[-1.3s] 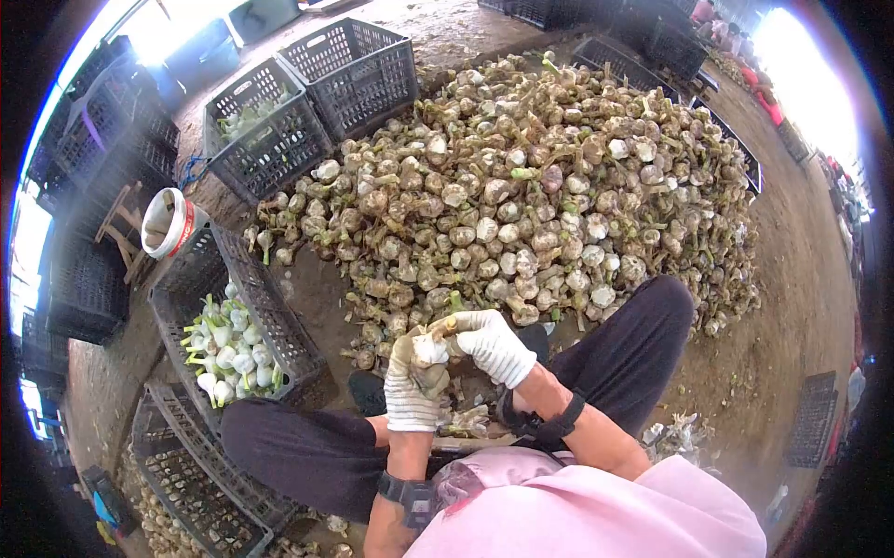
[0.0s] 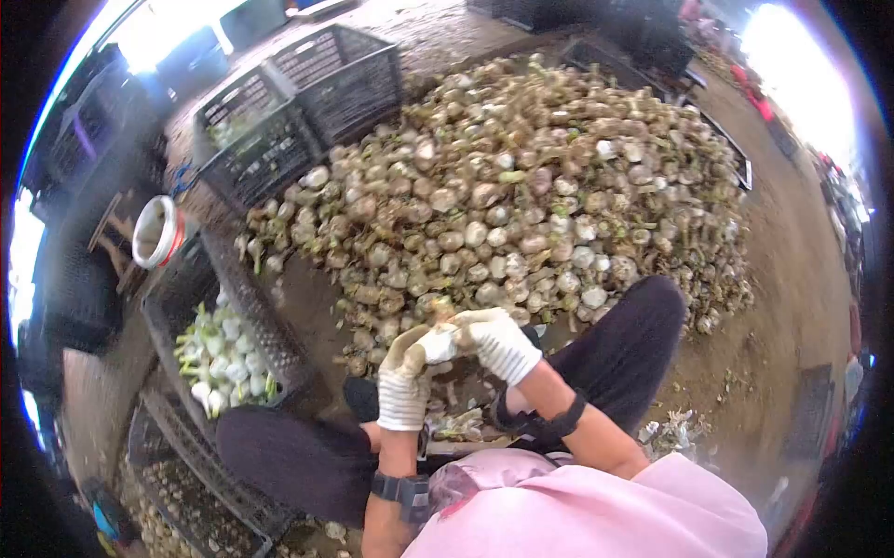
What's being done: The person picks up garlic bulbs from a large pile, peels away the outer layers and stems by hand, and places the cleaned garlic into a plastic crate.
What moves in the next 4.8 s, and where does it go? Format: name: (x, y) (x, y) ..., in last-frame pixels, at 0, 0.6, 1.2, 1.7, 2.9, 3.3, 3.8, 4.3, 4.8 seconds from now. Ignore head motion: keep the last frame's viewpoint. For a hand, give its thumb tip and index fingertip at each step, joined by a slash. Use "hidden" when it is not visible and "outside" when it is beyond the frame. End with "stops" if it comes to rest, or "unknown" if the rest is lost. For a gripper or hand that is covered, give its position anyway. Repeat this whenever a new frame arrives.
garlic bulb with dry brown stem: (439, 340) (794, 459) hidden hidden hidden hidden hidden hidden hidden
garlic bulb with green stem: hidden hidden hidden (449, 317) (436, 352) (439, 359) (415, 360) (435, 352) (433, 345)
left hand: (418, 350)/(421, 335) (481, 334)/(482, 338) (326, 366)/(337, 365) (342, 359)/(352, 360) (446, 348)/(452, 340) (413, 344)/(426, 342) (398, 342)/(417, 334) (434, 351)/(412, 330) (430, 342)/(426, 323)
right hand: (455, 341)/(442, 336) (789, 476)/(787, 473) (449, 335)/(456, 328) (450, 322)/(454, 318) (453, 359)/(444, 352) (465, 351)/(450, 347) (444, 354)/(435, 341) (453, 352)/(443, 351) (456, 351)/(446, 341)

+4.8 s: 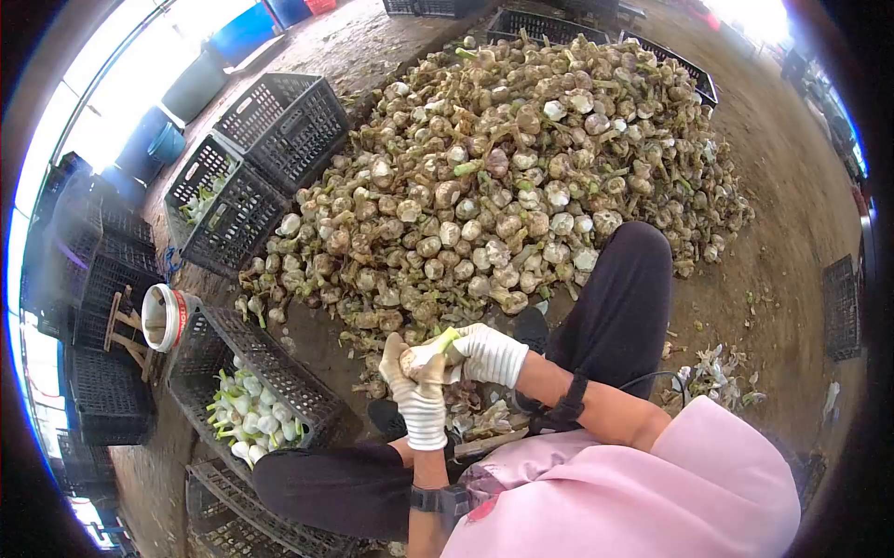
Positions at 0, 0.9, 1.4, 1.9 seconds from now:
left hand: (414, 355)/(410, 337) (402, 358)/(414, 356) (416, 345)/(415, 334) (421, 341)/(436, 334)
right hand: (447, 355)/(435, 349) (445, 339)/(444, 329) (437, 370)/(433, 368) (451, 339)/(441, 329)

